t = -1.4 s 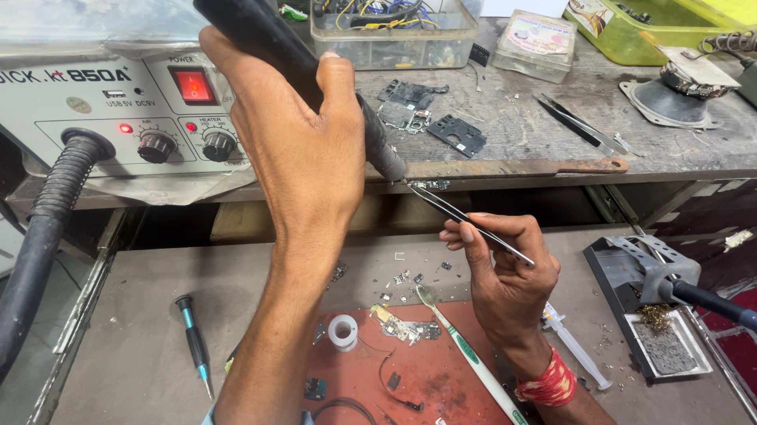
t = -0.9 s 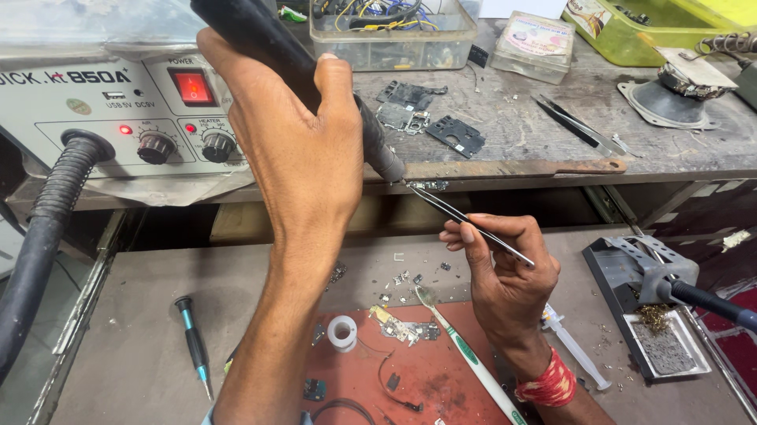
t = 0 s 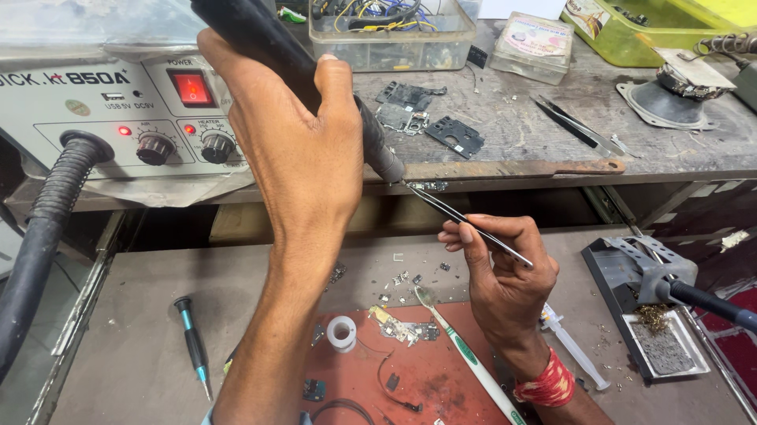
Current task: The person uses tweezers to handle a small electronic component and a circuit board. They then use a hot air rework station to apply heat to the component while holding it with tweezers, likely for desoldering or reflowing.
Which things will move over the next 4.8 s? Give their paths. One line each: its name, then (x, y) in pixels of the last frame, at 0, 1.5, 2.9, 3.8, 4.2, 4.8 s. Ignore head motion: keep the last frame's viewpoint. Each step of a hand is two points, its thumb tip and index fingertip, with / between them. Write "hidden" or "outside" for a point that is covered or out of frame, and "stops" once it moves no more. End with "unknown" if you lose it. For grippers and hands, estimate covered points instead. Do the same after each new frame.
black hot air gun handpiece: (293, 70) (294, 68) (270, 63) stops
metal tweezers: (470, 224) (507, 215) (454, 219) stops
left hand: (317, 58)/(269, 36) (320, 58)/(268, 32) (296, 57)/(236, 21) (295, 55)/(240, 26) (294, 57)/(233, 27) (291, 54)/(233, 29)
right hand: (465, 228)/(473, 218) (502, 211)/(509, 208) (458, 229)/(459, 217) (461, 225)/(459, 214) stops

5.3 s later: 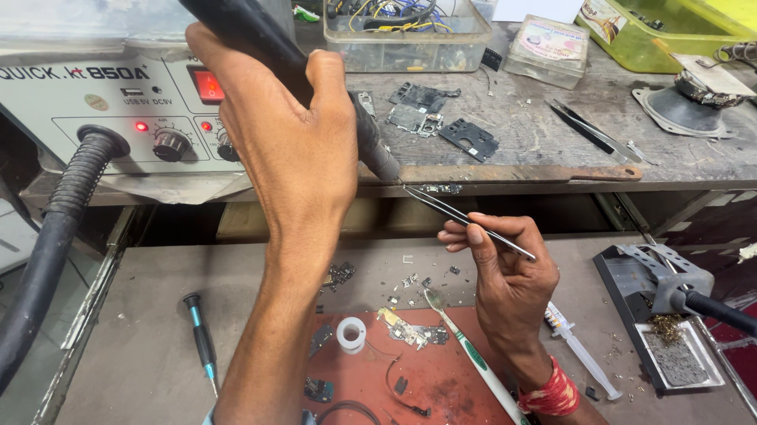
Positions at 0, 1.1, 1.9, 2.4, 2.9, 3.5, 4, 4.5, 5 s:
black hot air gun handpiece: (287, 67) (291, 66) (303, 69) (324, 70) (336, 69) (350, 84) (347, 80) stops
metal tweezers: (471, 222) (480, 229) (546, 210) (582, 197) (560, 209) (565, 222) (560, 225) stops
left hand: (311, 57)/(258, 32) (314, 56)/(262, 30) (329, 60)/(276, 31) (352, 69)/(298, 36) (363, 62)/(313, 30) (372, 75)/(315, 29) stops
right hand: (474, 230)/(474, 220) (484, 232)/(483, 219) (535, 210)/(552, 201) (566, 189)/(571, 190) (543, 200)/(556, 196) (553, 214)/(548, 210) (553, 218)/(549, 215) (544, 217)/(555, 212) (530, 215)/(554, 208)

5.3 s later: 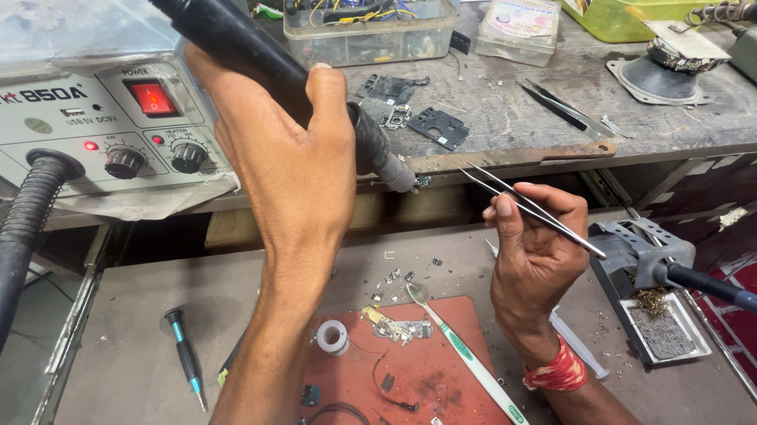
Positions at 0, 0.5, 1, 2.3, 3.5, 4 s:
black hot air gun handpiece: (287, 81) (285, 80) (281, 71) (314, 76) (317, 73) (311, 72)
metal tweezers: (533, 211) (535, 212) (511, 211) (499, 215) stops
left hand: (311, 83)/(243, 33) (312, 78)/(235, 27) (318, 76)/(223, 29) (350, 72)/(279, 38) (354, 70)/(279, 27) (346, 69)/(276, 32)
right hand: (503, 201)/(525, 189) (507, 202)/(527, 196) (492, 207)/(506, 198) (480, 214)/(493, 204) (483, 209)/(492, 198) (482, 209)/(490, 197)

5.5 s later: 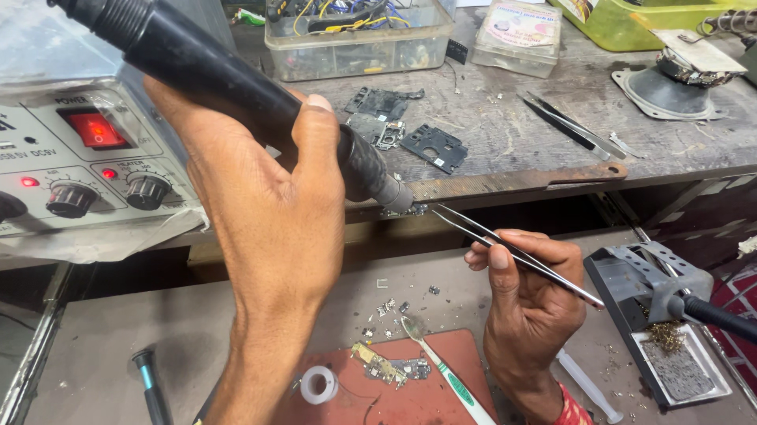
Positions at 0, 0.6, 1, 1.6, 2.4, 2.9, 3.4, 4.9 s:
metal tweezers: (517, 255) (514, 255) (515, 253) (511, 253) (512, 253) (511, 254) (510, 254) (489, 279)
left hand: (310, 122)/(179, 50) (311, 116)/(185, 47) (303, 122)/(187, 51) (304, 130)/(182, 49) (310, 121)/(199, 50) (312, 124)/(208, 52) (313, 121)/(214, 56) (313, 120)/(218, 60)
right hand: (498, 251)/(512, 241) (492, 250)/(508, 242) (493, 249)/(509, 240) (491, 249)/(504, 239) (490, 250)/(503, 240) (490, 251)/(503, 241) (490, 250)/(502, 240) (464, 266)/(481, 255)

